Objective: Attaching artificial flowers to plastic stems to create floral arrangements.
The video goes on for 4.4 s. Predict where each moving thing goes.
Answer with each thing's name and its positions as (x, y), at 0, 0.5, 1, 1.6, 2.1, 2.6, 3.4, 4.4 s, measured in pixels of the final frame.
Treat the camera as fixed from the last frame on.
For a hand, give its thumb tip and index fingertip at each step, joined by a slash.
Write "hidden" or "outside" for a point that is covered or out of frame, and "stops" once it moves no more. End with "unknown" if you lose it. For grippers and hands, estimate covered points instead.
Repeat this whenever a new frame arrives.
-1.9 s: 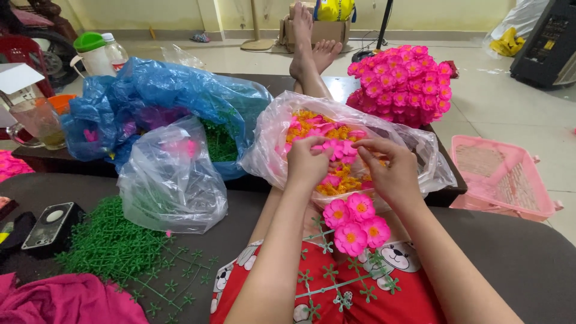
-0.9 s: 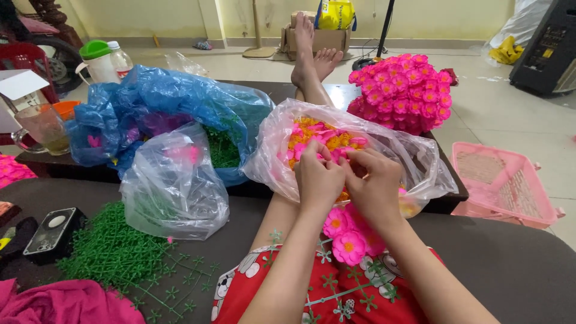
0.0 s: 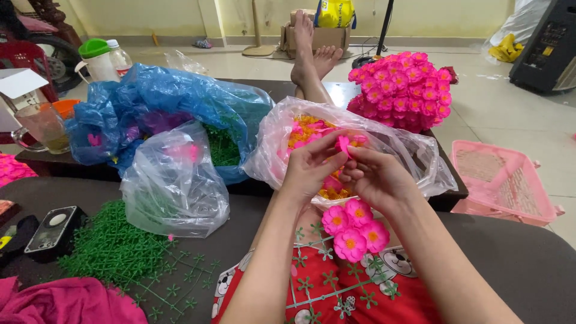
pink artificial flower: (345, 146) (345, 156) (349, 155) (347, 153) (344, 158) (354, 149) (350, 149) (347, 154)
left hand: (352, 157)/(344, 128) (357, 171)/(347, 144) (359, 169)/(349, 144) (358, 157)/(348, 137) (336, 162)/(329, 150) (346, 145)/(342, 141) (345, 144)/(338, 138) (344, 145)/(340, 146)
right hand: (347, 147)/(348, 153) (347, 159)/(349, 156) (353, 154)/(354, 154) (349, 155)/(347, 153) (350, 160)/(349, 161) (363, 149)/(363, 148) (357, 148)/(356, 145) (357, 145)/(350, 146)

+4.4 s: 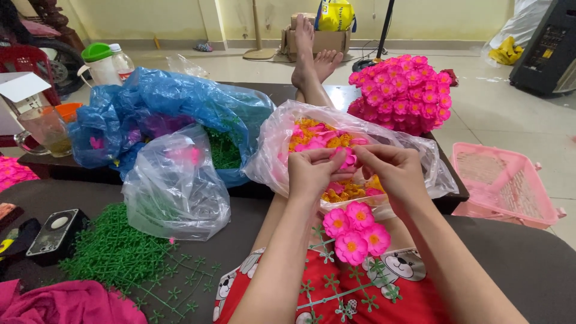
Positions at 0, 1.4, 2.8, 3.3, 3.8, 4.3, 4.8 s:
left hand: (345, 149)/(340, 150) (350, 155)/(341, 147) (345, 159)/(339, 150) (350, 160)/(335, 153) (345, 155)/(332, 149) (343, 157)/(335, 149) (344, 169)/(341, 154)
right hand: (357, 149)/(351, 150) (361, 149)/(359, 149) (359, 151)/(356, 150) (359, 153)/(356, 152) (346, 165)/(346, 159) (357, 156)/(351, 156) (352, 163)/(352, 164)

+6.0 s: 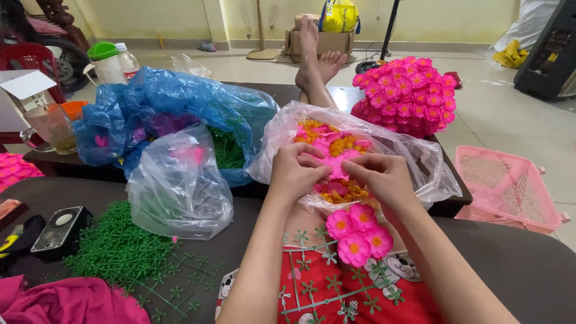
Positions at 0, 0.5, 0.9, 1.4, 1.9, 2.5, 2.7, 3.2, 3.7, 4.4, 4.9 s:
pink artificial flower: (342, 165) (343, 165) (342, 165) (340, 154) (346, 155) (347, 156) (348, 156) (350, 156) (356, 160) (394, 150) (411, 162)
left hand: (326, 173)/(324, 159) (336, 167)/(329, 158) (337, 155)/(333, 152) (333, 148)/(330, 143) (340, 149)/(343, 144) (342, 149)/(348, 144) (342, 149)/(350, 144) (344, 148)/(348, 143) (351, 151)/(358, 150) (311, 164)/(312, 159) (354, 160)/(356, 151)
right hand: (341, 164)/(342, 167) (349, 163)/(347, 161) (346, 156)/(342, 154) (342, 158)/(344, 150) (343, 159)/(351, 150) (345, 157)/(354, 151) (343, 154)/(352, 149) (350, 150)/(357, 150) (356, 151)/(361, 151) (395, 144)/(389, 145) (408, 152)/(402, 157)

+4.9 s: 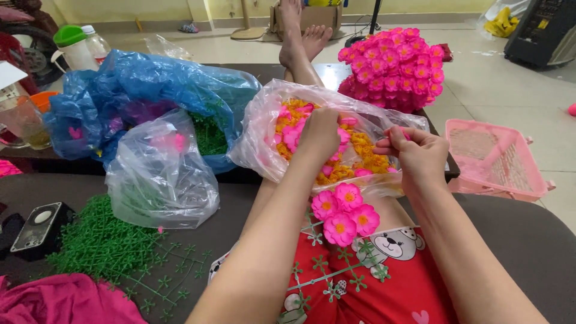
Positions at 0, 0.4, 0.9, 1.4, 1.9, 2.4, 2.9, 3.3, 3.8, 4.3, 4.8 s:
pink artificial flower: (396, 135) (385, 135) (394, 142) (390, 133) (368, 133) (358, 130) (326, 135) (329, 133) (340, 137) (363, 140) (402, 145)
pink petal layer: hidden hidden hidden (315, 124) (336, 144) (325, 131) (320, 135) hidden hidden hidden hidden
left hand: (339, 137)/(340, 127) (334, 124)/(335, 120) (300, 149)/(297, 135) (316, 128)/(305, 126) (331, 133)/(325, 141) (330, 127)/(330, 121) (320, 128)/(315, 123) (322, 128)/(324, 123) (331, 136)/(340, 124) (299, 135)/(298, 134) (278, 121)/(270, 100)
right hand: (393, 124)/(387, 130) (388, 124)/(378, 131) (369, 148)/(384, 141) (366, 141)/(377, 126) (343, 141)/(354, 126) (354, 126)/(352, 126) (324, 140)/(328, 132) (325, 140)/(330, 135) (334, 135)/(350, 126) (353, 131)/(361, 128) (385, 140)/(395, 144)

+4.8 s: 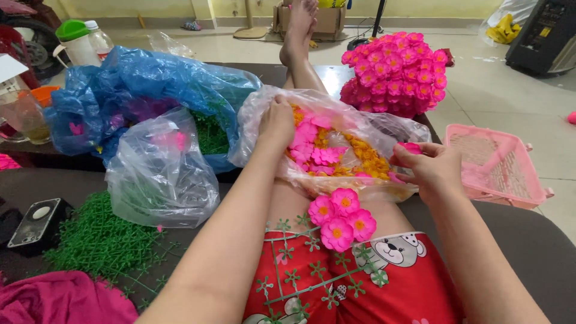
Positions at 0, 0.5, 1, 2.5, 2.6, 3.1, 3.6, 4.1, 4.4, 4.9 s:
pink artificial flower: (408, 149) (401, 147) (403, 147) (370, 131) (366, 129) (340, 139) (339, 143) (339, 155) (343, 160) (344, 148)
pink petal layer: hidden (302, 99) hidden (338, 138) (328, 135) (333, 140) hidden hidden hidden hidden
left hand: (284, 121)/(276, 101) (303, 98)/(280, 94) (290, 114)/(289, 106) (339, 130)/(337, 124) (326, 126)/(321, 123) (330, 136)/(332, 130) (332, 132)/(334, 129) (334, 142)/(338, 141) (341, 141)/(347, 147) (328, 125)/(343, 139)
right hand: (391, 144)/(400, 148) (378, 142)/(392, 145) (386, 139)/(399, 144) (359, 129)/(363, 123) (361, 127)/(361, 119) (330, 149)/(336, 137) (341, 148)/(341, 137) (342, 159)/(339, 150) (346, 160)/(351, 150) (341, 144)/(347, 137)

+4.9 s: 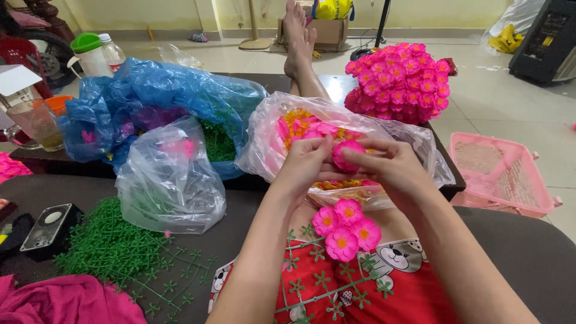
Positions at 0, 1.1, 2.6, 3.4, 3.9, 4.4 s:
green plastic stem grid with pink flowers: (334, 257) (339, 212) (342, 168) (337, 175) (332, 180) (264, 125)
pink artificial flower: (347, 156) (371, 140) (334, 151) (337, 155) (329, 157) (265, 121)
left hand: (332, 134)/(346, 147) (317, 178)/(319, 180) (330, 142)/(334, 132) (331, 149)/(332, 138) (343, 167)/(326, 152) (275, 128)/(268, 125)
right hand: (344, 152)/(350, 146) (362, 140)/(367, 140) (335, 153)/(340, 147) (336, 155)/(341, 149) (331, 160)/(340, 145) (392, 129)/(395, 126)

